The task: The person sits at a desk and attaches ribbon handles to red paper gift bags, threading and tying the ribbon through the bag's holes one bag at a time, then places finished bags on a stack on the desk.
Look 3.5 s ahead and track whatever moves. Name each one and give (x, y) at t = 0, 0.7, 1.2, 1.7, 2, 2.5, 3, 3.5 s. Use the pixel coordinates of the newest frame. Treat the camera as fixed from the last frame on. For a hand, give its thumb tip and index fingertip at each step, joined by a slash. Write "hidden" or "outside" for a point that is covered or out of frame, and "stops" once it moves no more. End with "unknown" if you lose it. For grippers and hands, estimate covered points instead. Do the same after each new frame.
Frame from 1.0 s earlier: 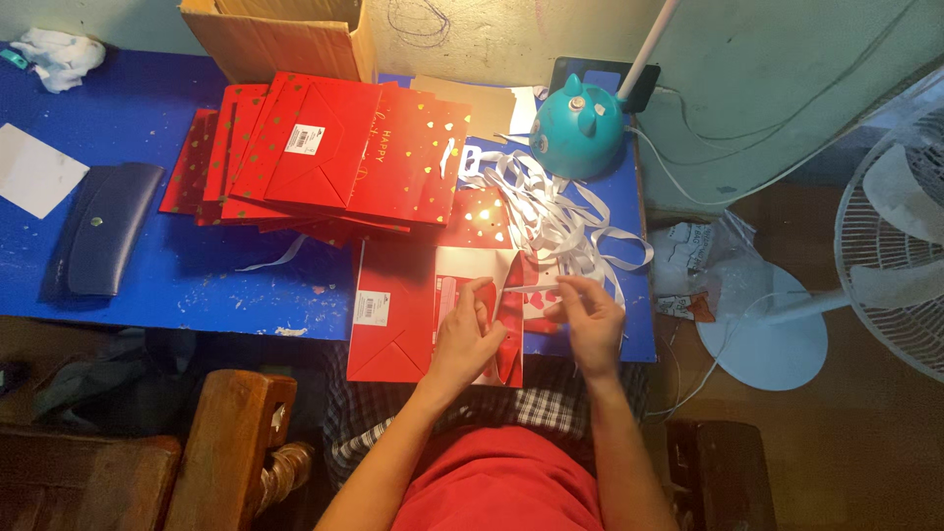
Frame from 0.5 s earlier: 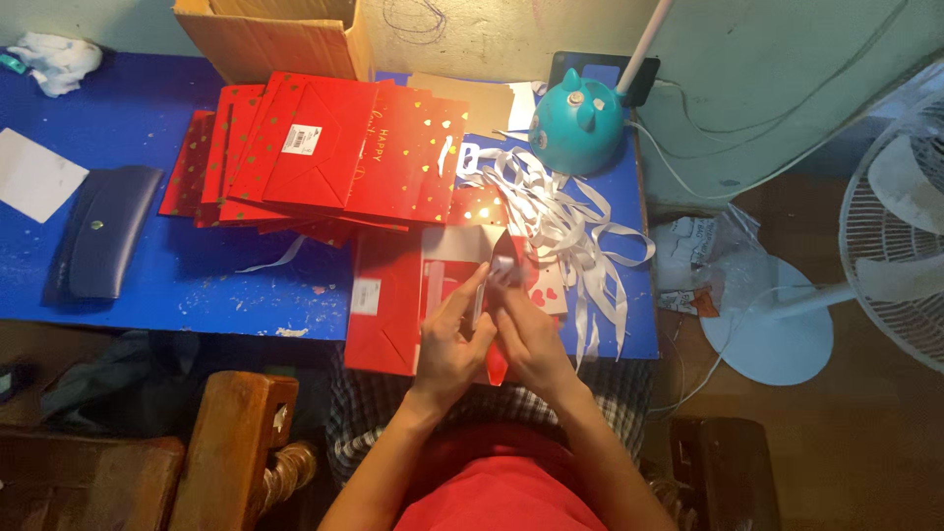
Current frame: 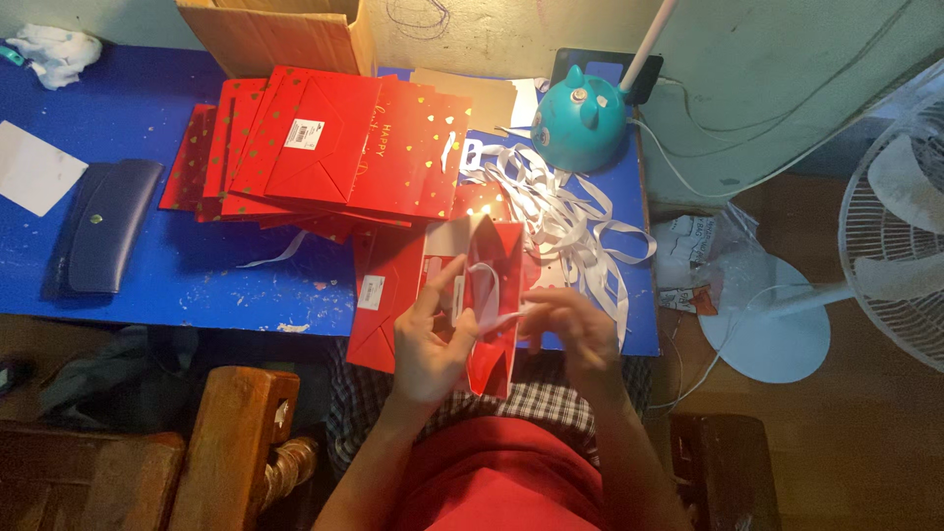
left hand: (467, 313)/(462, 261) (511, 370)/(508, 341) (523, 323)/(521, 309) (510, 327)/(493, 281) (511, 324)/(497, 281) (500, 317)/(490, 292) (479, 315)/(481, 310) (486, 320)/(490, 319)
right hand: (555, 312)/(526, 299) (540, 321)/(539, 304) (546, 315)/(536, 303) (522, 322)/(512, 325) (593, 284)/(591, 274) (594, 313)/(605, 317) (500, 320)/(493, 311) (498, 329)/(501, 323)

